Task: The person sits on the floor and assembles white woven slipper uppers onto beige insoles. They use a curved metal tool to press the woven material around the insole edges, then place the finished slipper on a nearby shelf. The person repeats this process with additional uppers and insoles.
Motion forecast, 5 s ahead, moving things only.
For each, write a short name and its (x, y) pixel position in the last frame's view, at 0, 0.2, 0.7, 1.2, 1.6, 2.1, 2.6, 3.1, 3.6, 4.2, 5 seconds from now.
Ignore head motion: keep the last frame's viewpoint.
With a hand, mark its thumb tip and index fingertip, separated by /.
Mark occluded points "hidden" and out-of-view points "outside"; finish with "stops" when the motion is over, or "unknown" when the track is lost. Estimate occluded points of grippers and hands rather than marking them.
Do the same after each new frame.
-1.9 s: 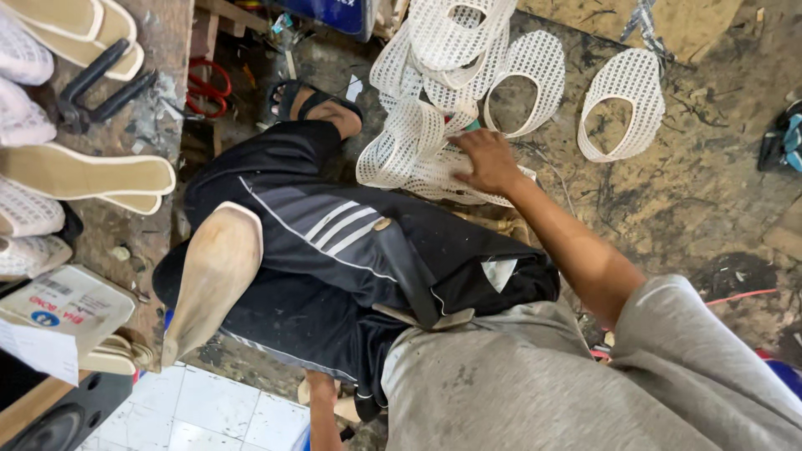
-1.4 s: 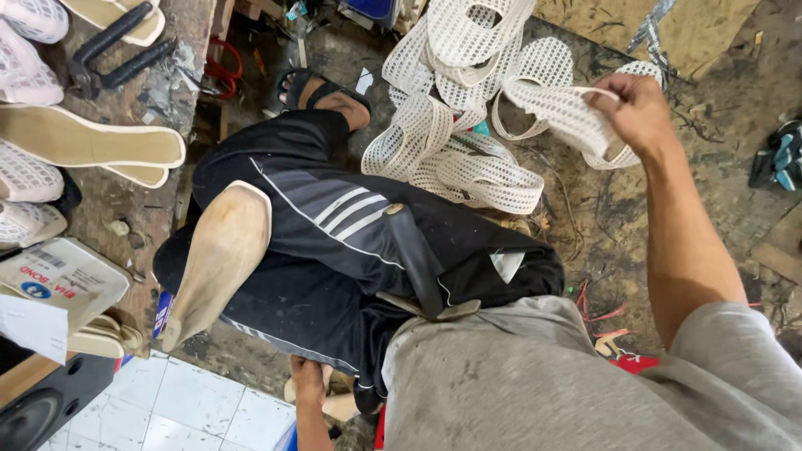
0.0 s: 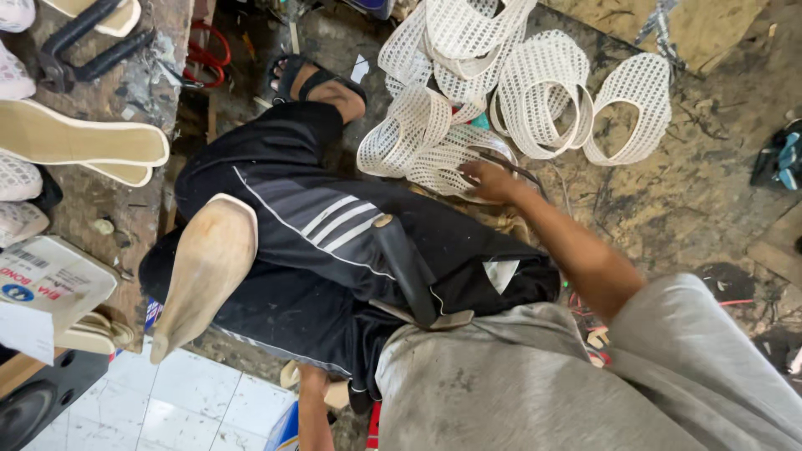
white woven slipper upper: (456, 163) (463, 161) (528, 92) (496, 147) hidden (267, 314) (121, 418) (130, 360) (159, 304) (157, 303) (112, 411)
wooden shoe last with beige insole: (208, 272) (208, 272) (208, 272) (208, 272) (208, 272) (208, 272) (208, 272) (208, 272) (208, 272) (201, 260) (245, 310)
thin dark strip with shiny tape: (514, 169) (526, 162) (564, 141) (514, 170) (597, 152) hidden hidden hidden hidden hidden hidden
left hand: (320, 333)/(316, 324) (313, 343)/(309, 335) (285, 338)/(291, 340) (468, 192)/(444, 154) (440, 223)/(452, 196) (335, 271)/(323, 271) (250, 308)/(194, 319) (226, 298)/(161, 312) (253, 257)/(225, 247) (256, 266)/(225, 254) (308, 305)/(279, 310)
right hand: (461, 188)/(451, 167) (464, 189)/(459, 174) (566, 101)/(535, 101) (567, 81)/(509, 76) (651, 72)/(639, 104) (589, 94)/(591, 94) (319, 55)/(301, 37) (302, 8)/(294, 17) (320, 63)/(335, 57) (343, 37)/(345, 39) outside

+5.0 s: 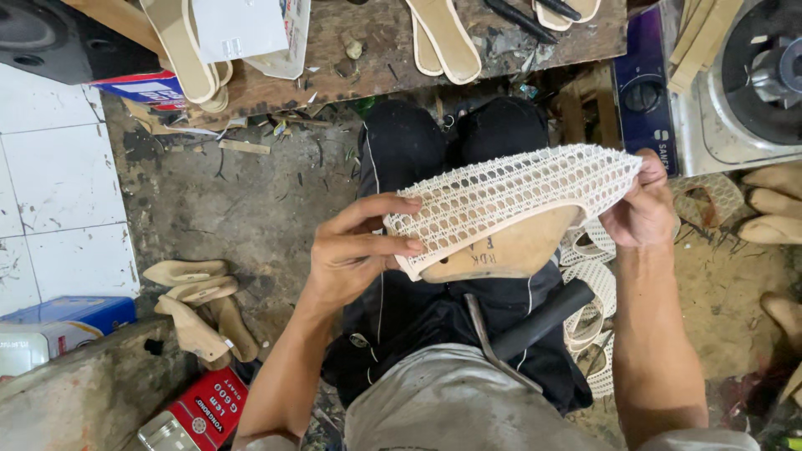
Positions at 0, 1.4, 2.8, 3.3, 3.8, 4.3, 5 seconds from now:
white woven slipper upper: (514, 200) (491, 184) (382, 124) (405, 115) (440, 129) (449, 128) (404, 145)
wooden shoe last with beige insole: (508, 228) (477, 185) (389, 52) (390, 133) (441, 247) (450, 245) (393, 224)
black metal pincers: (524, 14) (524, 14) (499, 13) outside (524, 174) (505, 176) (432, 196)
left hand: (408, 256)/(413, 238) (391, 213)/(391, 185) (374, 109)/(350, 47) (399, 100)/(380, 33) (450, 142)/(450, 88) (453, 153)/(455, 95) (403, 149)/(416, 93)
right hand: (626, 180)/(628, 169) (588, 172)/(585, 172) (505, 34)/outside (582, 6)/(584, 1) (519, 217)/(501, 186) (487, 198)/(502, 182) (426, 215)/(446, 202)

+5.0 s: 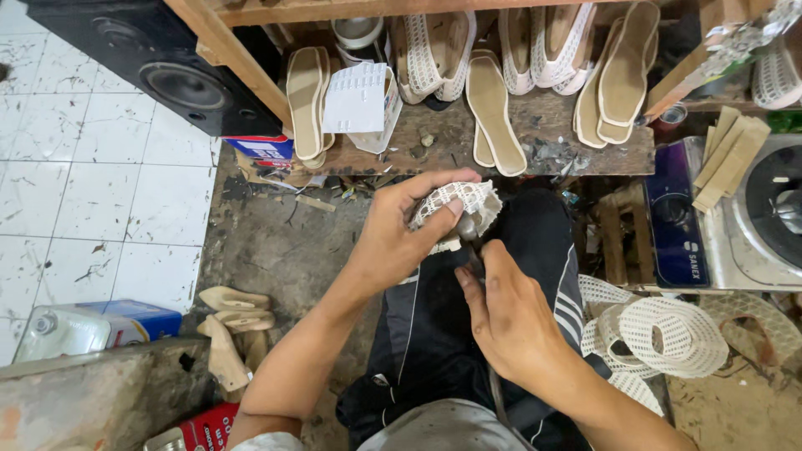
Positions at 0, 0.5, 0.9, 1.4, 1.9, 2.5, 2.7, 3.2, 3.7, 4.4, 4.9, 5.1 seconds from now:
white woven slipper upper: (456, 210) (484, 264) (489, 294) (495, 299) (493, 296) (490, 303) (510, 286) (513, 198) (494, 196) (489, 363) stops
wooden shoe last with beige insole: (454, 219) (479, 266) (487, 296) (491, 303) (490, 299) (487, 307) (509, 291) (519, 212) (496, 190) (487, 376) stops
black metal pincers: (474, 251) (566, 278) (530, 261) (567, 272) (561, 147) stops
left hand: (455, 213)/(472, 173) (481, 222)/(482, 167) (501, 266)/(509, 232) (504, 269)/(510, 235) (503, 265)/(508, 230) (481, 271)/(496, 228) (499, 221)/(511, 167) (502, 219)/(504, 183) (469, 184)/(490, 172) (460, 351)/(470, 307) (459, 318)/(455, 317) (459, 317)/(452, 322)
right hand: (465, 274)/(484, 265) (542, 294)/(547, 292) (535, 286)/(537, 292) (535, 274)/(539, 263) (554, 167)/(572, 157) (559, 297)/(555, 271) (571, 338)/(531, 311) (531, 340)/(587, 267) (572, 294)/(582, 252) (531, 346)/(535, 328) (539, 340)/(546, 342) (540, 340)/(547, 347)

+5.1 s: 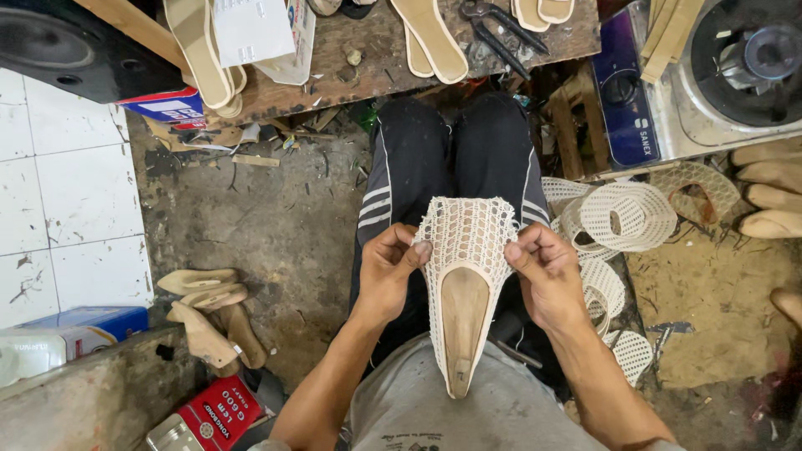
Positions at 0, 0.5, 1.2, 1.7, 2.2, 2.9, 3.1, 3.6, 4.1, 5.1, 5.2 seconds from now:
white woven slipper upper: (465, 283) (465, 290) (454, 218) (437, 137) (434, 145) (438, 157) (438, 156) (446, 143) (444, 142) (471, 104) (461, 63)
wooden shoe last with beige insole: (465, 298) (464, 304) (463, 232) (437, 139) (434, 141) (430, 146) (431, 146) (441, 138) (440, 139) (472, 103) (461, 70)
black metal pincers: (499, 30) (499, 30) (499, 30) (488, 25) (662, 3) (509, 183) (506, 177) (503, 156) (510, 166) (536, 135) (542, 135)
left hand: (427, 245)/(421, 252) (425, 249)/(422, 257) (454, 217)/(465, 173) (493, 152)/(494, 105) (465, 143)/(465, 106) (466, 167)/(477, 129) (468, 165)/(477, 130) (468, 146)/(479, 104) (483, 127)/(485, 100) (485, 106)/(484, 46) (460, 92)/(422, 29)
right hand: (509, 248)/(516, 253) (507, 250)/(514, 252) (502, 118)/(498, 116) (488, 54)/(489, 25) (650, 11)/outside (497, 210)/(505, 197) (497, 204)/(515, 197) (492, 178)/(510, 173) (497, 182)/(513, 175) (534, 134)/(514, 135) (538, 137)/(519, 140)

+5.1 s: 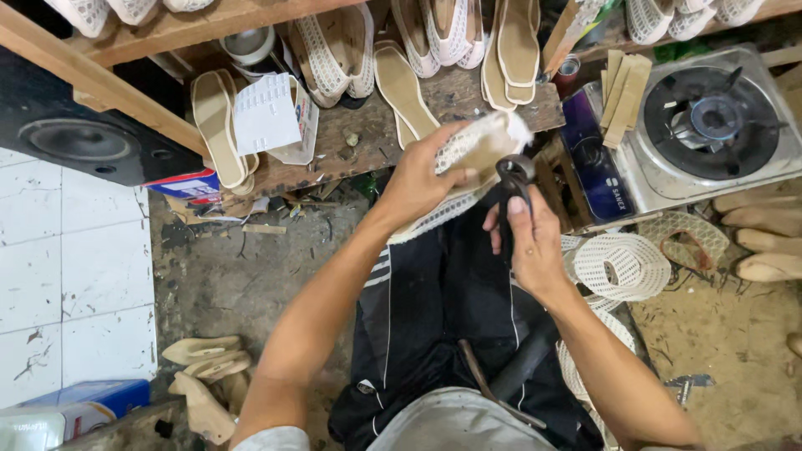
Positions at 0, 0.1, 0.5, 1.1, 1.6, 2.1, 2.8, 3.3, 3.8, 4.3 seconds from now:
white woven slipper upper: (456, 173) (444, 141) (444, 191) (460, 205) (449, 185) (447, 183) (447, 188) (448, 191) (446, 250) (473, 212)
wooden shoe last with beige insole: (457, 172) (444, 147) (442, 188) (451, 196) (443, 178) (442, 180) (444, 188) (445, 188) (453, 236) (476, 228)
black metal pincers: (514, 198) (519, 198) (442, 242) (464, 271) (430, 242) (418, 239) (452, 258) (411, 276) (428, 345) (428, 345)
left hand: (469, 174)/(463, 125) (445, 164)/(408, 116) (394, 216)/(384, 193) (425, 259)/(422, 238) (404, 224)/(397, 204) (403, 209)/(401, 183) (404, 233)/(400, 180) (398, 236)/(400, 187) (378, 242)/(360, 211) (448, 235)/(463, 216)
right hand: (514, 196)/(497, 197) (517, 199)/(501, 202) (444, 261)/(441, 252) (461, 297)/(477, 287) (426, 255)/(436, 245) (417, 253)/(431, 247) (431, 254)/(437, 241) (419, 282)/(428, 279) (491, 226)/(479, 227) (472, 283)/(503, 239)

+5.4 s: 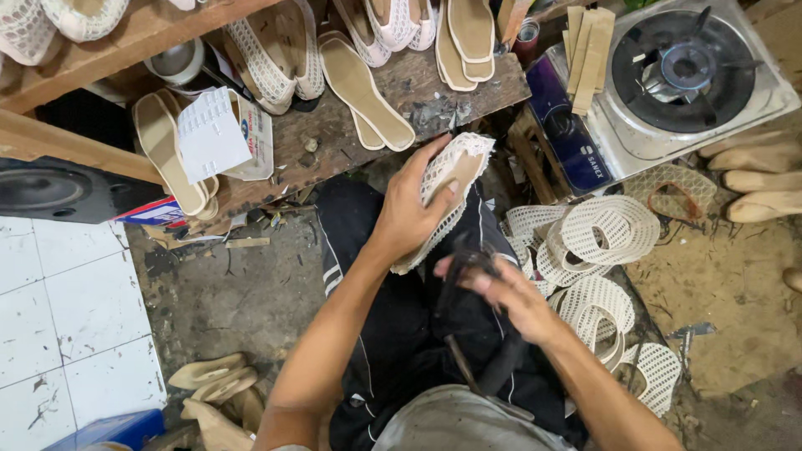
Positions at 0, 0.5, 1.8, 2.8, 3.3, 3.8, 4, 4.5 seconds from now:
white woven slipper upper: (445, 198) (422, 192) (425, 211) (425, 203) (425, 199) stops
wooden shoe last with beige insole: (447, 200) (422, 192) (416, 204) (417, 197) (421, 196) stops
black metal pincers: (464, 278) (513, 228) (492, 223) (484, 212) (485, 217) (529, 202) (470, 180) (470, 183)
left hand: (453, 182)/(444, 134) (447, 190)/(441, 144) (453, 215)/(459, 178) (449, 207)/(457, 166) (462, 181)/(460, 157) (455, 196)/(462, 149) stops
right hand: (477, 281)/(457, 265) (490, 238)/(502, 235) (482, 237)/(500, 234) (478, 223)/(496, 219) (478, 232)/(496, 220) (523, 210)/(507, 198) (471, 196)/(477, 201) (476, 192)/(479, 196)

